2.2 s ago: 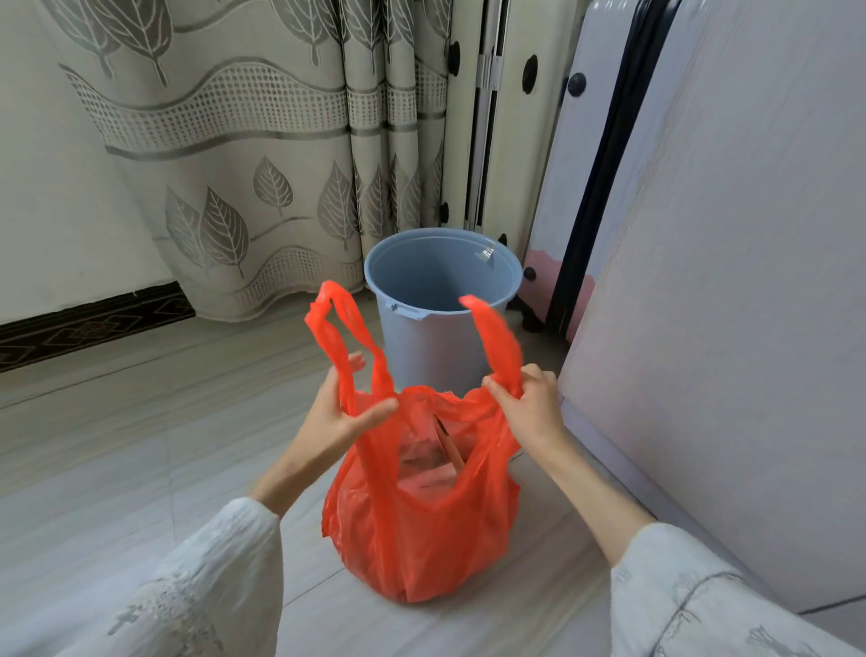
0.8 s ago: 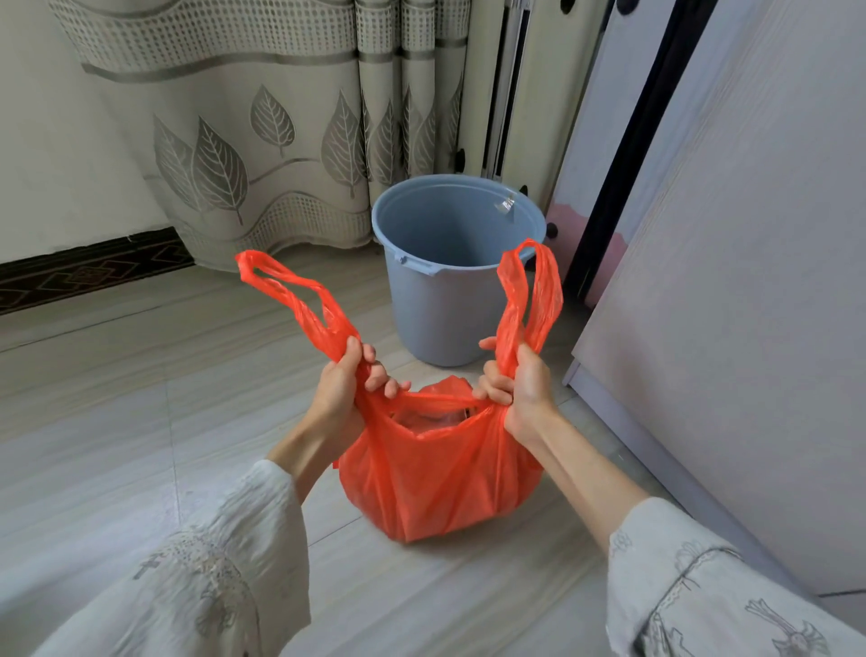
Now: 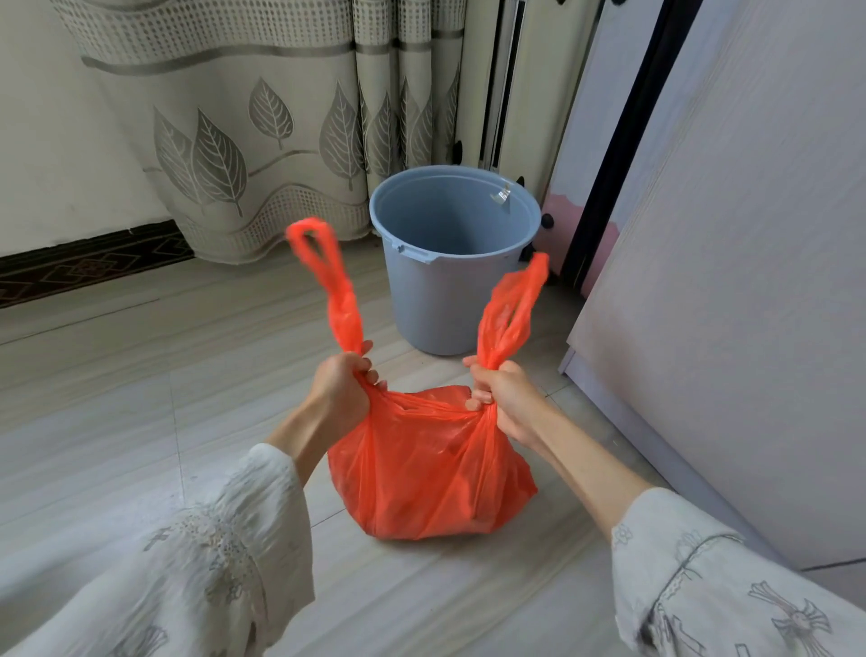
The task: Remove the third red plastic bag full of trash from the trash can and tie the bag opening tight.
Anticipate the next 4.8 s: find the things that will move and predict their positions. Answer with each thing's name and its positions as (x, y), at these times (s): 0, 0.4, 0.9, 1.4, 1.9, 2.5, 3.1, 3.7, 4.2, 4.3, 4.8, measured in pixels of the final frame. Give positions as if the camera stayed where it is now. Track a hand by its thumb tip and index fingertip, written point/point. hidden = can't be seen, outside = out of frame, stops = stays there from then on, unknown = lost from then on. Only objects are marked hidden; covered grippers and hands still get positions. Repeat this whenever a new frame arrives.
red plastic trash bag: (428, 461) (429, 465) (417, 498) (414, 484) (410, 503) (411, 498) (413, 489) (427, 456) (424, 453) (425, 450) (436, 470)
left hand: (366, 370)/(375, 348) (367, 341)/(384, 357) (395, 348)/(398, 377) (420, 370)/(413, 398) (420, 378)/(414, 402) (431, 400)/(406, 406) (423, 365)/(434, 358) (394, 336)/(367, 326) (349, 299)/(355, 303) (344, 292)/(345, 292) (308, 345)/(306, 350)
right hand: (470, 365)/(468, 366) (471, 362)/(466, 367) (468, 373)/(452, 384) (429, 352)/(431, 378) (465, 342)/(449, 373) (449, 377)/(452, 384) (453, 363)/(441, 352) (467, 347)/(457, 347) (486, 328)/(454, 336) (493, 324)/(458, 331) (573, 387)/(583, 384)

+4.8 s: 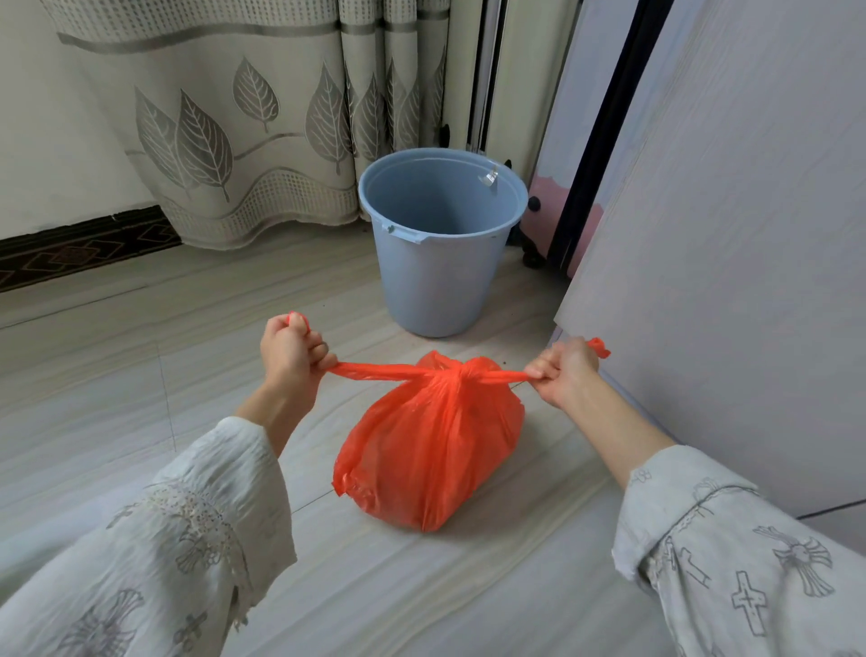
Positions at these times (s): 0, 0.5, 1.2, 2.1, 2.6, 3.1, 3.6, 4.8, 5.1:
red plastic trash bag: (430, 440) (466, 454) (466, 458) (514, 451) (454, 438) (431, 466) (440, 484) (439, 458) (433, 456)
left hand: (302, 324)/(301, 327) (274, 362)/(278, 358) (389, 380)/(393, 390) (460, 316)/(467, 336) (414, 338)/(420, 349) (430, 304)/(438, 320) (425, 412)/(413, 364) (469, 382)/(472, 376) (470, 377)/(470, 369)
right hand: (560, 360)/(569, 355) (618, 376)/(611, 380) (549, 387)/(543, 421) (611, 325)/(607, 342) (491, 347)/(493, 349) (413, 410)/(419, 405) (428, 368)/(453, 404) (476, 332)/(467, 355) (462, 333)/(460, 357)

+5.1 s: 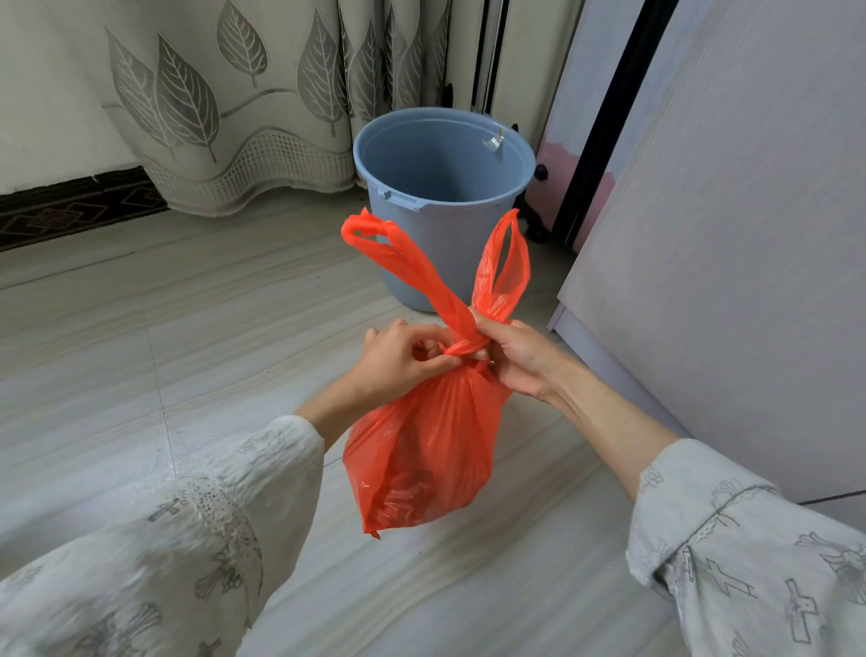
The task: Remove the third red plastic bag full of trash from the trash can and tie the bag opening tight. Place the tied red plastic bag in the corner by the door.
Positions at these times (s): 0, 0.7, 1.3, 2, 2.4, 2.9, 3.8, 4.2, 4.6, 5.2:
red plastic trash bag: (426, 436) (434, 446) (422, 438) (437, 443) (421, 428) (483, 423) hidden hidden hidden hidden
left hand: (467, 354)/(467, 347) (436, 375)/(430, 380) (434, 365)/(436, 373) (432, 374)/(430, 378) (427, 374)/(415, 375) (466, 397)/(450, 393) (445, 266)/(399, 240) unknown
right hand: (460, 308)/(458, 333) (448, 365)/(440, 371) (449, 362)/(439, 347) (443, 368)/(439, 354) (445, 347)/(449, 348) (496, 342)/(503, 343) (801, 78)/outside unknown

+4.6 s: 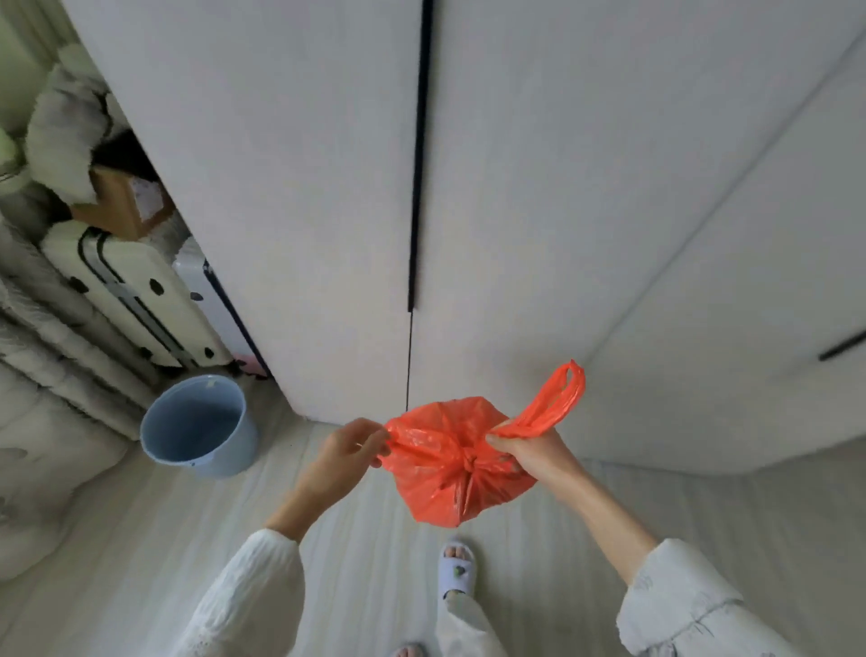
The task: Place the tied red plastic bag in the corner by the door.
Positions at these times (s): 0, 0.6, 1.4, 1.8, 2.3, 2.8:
red plastic trash bag: (455, 461) outside outside outside outside outside
left hand: (383, 434)/(391, 442) (848, 563)/(864, 582) outside outside outside outside
right hand: (485, 440)/(487, 438) outside outside outside outside outside

